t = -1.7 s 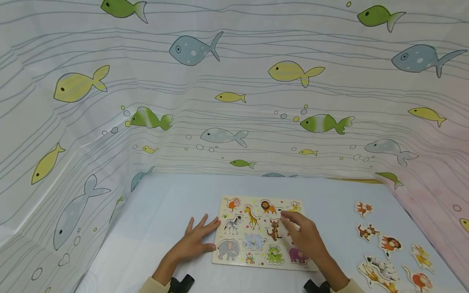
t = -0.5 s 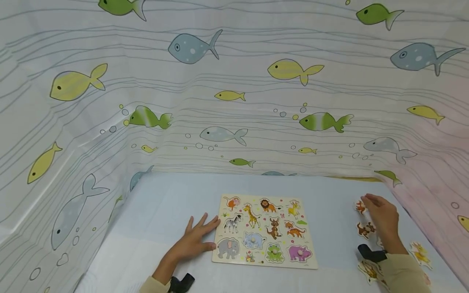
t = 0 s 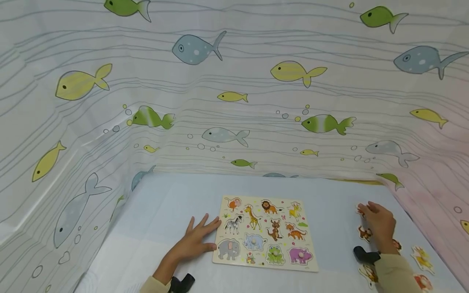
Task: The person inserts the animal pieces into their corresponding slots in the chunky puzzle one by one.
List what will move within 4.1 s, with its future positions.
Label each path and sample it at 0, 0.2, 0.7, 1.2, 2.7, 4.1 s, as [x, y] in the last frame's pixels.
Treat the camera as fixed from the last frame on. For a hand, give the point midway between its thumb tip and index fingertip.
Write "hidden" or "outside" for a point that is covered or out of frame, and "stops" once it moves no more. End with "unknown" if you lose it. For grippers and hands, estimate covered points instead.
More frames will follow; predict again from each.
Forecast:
orange fox puzzle piece: [362, 210] [361, 210] [362, 210] [362, 209] [333, 201] [311, 216]
right hand: [364, 205] [363, 206] [362, 209] [364, 208] [330, 200] [309, 217]

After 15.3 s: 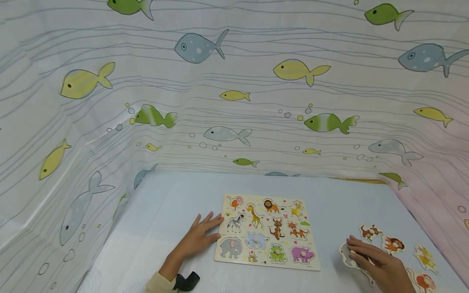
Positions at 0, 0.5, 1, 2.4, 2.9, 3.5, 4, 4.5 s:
gray elephant puzzle piece: [350, 256] [320, 243] [302, 236] [262, 234] [254, 237] [241, 240] [233, 240] [229, 245]
right hand: [347, 251] [317, 239] [299, 233] [257, 230] [248, 234] [235, 237] [228, 238] [224, 241]

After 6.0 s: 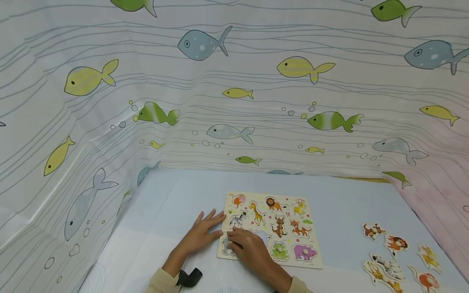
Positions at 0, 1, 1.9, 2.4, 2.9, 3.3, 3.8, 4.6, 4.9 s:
right hand: [222, 243] [224, 240] [239, 237] [225, 245] [223, 244] [225, 242] [280, 227] [363, 221] [368, 222]

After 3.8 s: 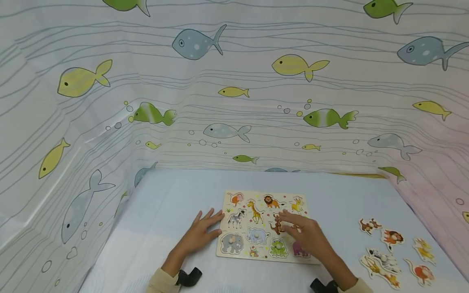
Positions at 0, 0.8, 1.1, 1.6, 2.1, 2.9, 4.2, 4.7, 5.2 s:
brown kangaroo puzzle piece: [369, 225] [369, 225] [369, 225] [368, 226] [368, 227] [368, 227] [332, 216] [304, 216] [290, 220]
right hand: [278, 224] [359, 217] [365, 217] [368, 221] [367, 223] [369, 224] [328, 211] [300, 216] [284, 217]

